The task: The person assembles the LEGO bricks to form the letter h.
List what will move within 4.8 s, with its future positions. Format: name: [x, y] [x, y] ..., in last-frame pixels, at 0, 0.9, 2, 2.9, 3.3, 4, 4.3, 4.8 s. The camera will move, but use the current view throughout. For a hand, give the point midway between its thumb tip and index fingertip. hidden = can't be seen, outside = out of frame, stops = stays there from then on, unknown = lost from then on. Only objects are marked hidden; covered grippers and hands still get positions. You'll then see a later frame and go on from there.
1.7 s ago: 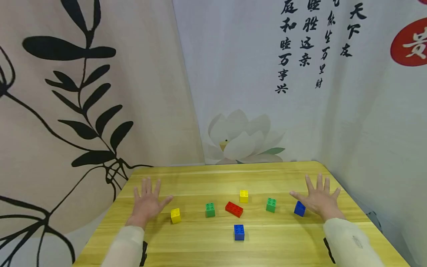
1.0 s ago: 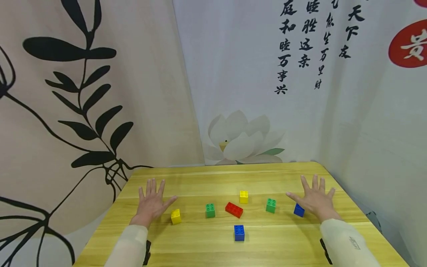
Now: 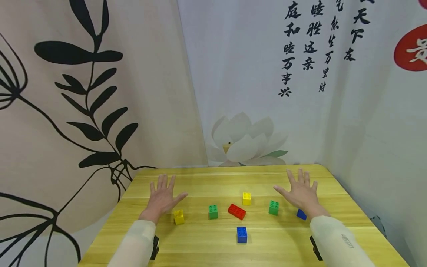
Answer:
blue square brick: [242, 234] [242, 234] [242, 234] [242, 234] [241, 235] [236, 226] [232, 224] [231, 224]
right hand: [278, 178] [257, 181] [246, 199] [240, 227] [239, 232] [232, 223] [229, 221] [228, 221]

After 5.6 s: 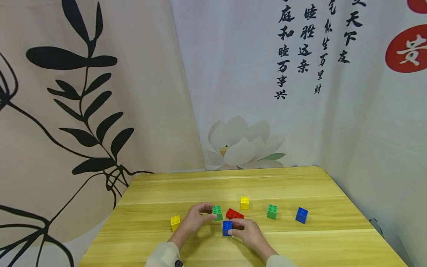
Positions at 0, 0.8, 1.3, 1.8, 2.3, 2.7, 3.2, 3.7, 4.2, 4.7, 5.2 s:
blue square brick: [227, 228] [226, 232] [226, 232] [226, 233] [227, 233] [226, 232] [218, 227] [212, 226] stops
green square brick: [218, 213] [226, 221] [227, 221] [227, 221] [227, 222] [226, 221] [217, 217] [212, 215] stops
left hand: [213, 211] [222, 218] [223, 218] [223, 219] [223, 218] [222, 218] [214, 213] [208, 211] [210, 198] [231, 192] [251, 200]
right hand: [224, 225] [224, 226] [224, 226] [224, 225] [224, 226] [224, 226] [226, 224] [231, 222] [242, 212] [272, 198] [296, 202]

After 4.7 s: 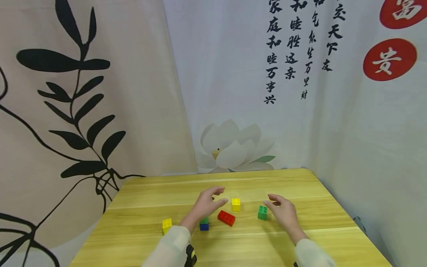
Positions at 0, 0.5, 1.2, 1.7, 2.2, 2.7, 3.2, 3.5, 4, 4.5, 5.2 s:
green square brick: [262, 213] [262, 213] [262, 213] [262, 212] [263, 218] [262, 224] [261, 226] [261, 229] stops
blue square brick: [290, 215] [290, 215] [290, 215] [290, 215] [288, 215] [273, 211] [266, 214] [262, 217] stops
left hand: [222, 194] [242, 200] [256, 208] [258, 208] [258, 216] [257, 222] [257, 225] stops
right hand: [262, 198] [285, 202] [288, 210] [288, 213] [285, 212] [271, 207] [263, 211] [260, 214] [258, 215] stops

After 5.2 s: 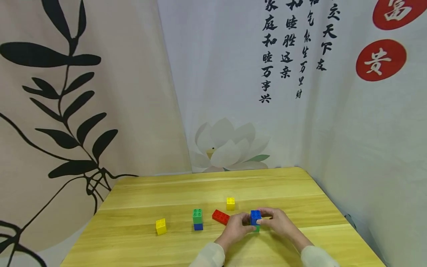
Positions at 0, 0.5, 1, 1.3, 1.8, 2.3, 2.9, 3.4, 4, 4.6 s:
left hand: [251, 224] [251, 222] [244, 214] [241, 209] [231, 197] [217, 185] [202, 185] [196, 189] [192, 200] [191, 208]
right hand: [252, 215] [251, 215] [251, 213] [252, 211] [250, 200] [242, 191] [224, 197] [220, 210] [222, 215] [222, 217]

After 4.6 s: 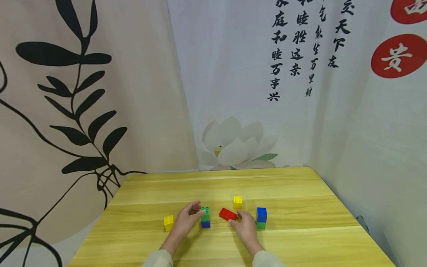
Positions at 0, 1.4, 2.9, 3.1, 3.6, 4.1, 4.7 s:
blue square brick: [206, 224] [207, 224] [230, 225] [234, 225] [241, 225] [245, 225] [247, 225]
green square brick: [206, 214] [207, 214] [230, 214] [234, 214] [241, 215] [246, 214] [248, 216]
red rectangular brick: [228, 215] [228, 210] [256, 194] [258, 196] [259, 200] [259, 203] [258, 207]
left hand: [198, 205] [201, 210] [226, 211] [230, 211] [238, 212] [243, 211] [245, 210]
right hand: [229, 215] [227, 211] [255, 194] [257, 196] [258, 199] [257, 202] [256, 205]

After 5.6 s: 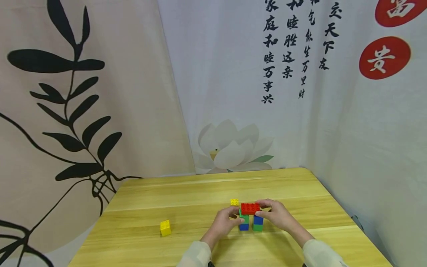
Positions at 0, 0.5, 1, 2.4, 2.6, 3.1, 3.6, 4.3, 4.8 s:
blue square brick: [244, 227] [245, 227] [245, 227] [245, 227] [245, 227] [241, 227] [227, 227] [217, 229] [217, 228]
green square brick: [244, 219] [245, 220] [245, 220] [245, 220] [246, 220] [242, 220] [227, 221] [217, 222] [216, 222]
green square brick: [258, 228] [258, 228] [258, 228] [258, 228] [259, 227] [255, 227] [240, 227] [230, 228] [230, 228]
blue square brick: [258, 220] [258, 220] [258, 220] [258, 220] [260, 219] [256, 220] [240, 220] [230, 221] [229, 220]
red rectangular brick: [250, 209] [250, 209] [250, 210] [250, 211] [250, 211] [246, 211] [231, 211] [221, 211] [221, 212]
left hand: [240, 215] [239, 209] [241, 208] [242, 210] [242, 209] [238, 210] [223, 210] [213, 211] [212, 212]
right hand: [251, 207] [250, 207] [250, 209] [251, 208] [251, 208] [248, 209] [232, 209] [222, 210] [222, 210]

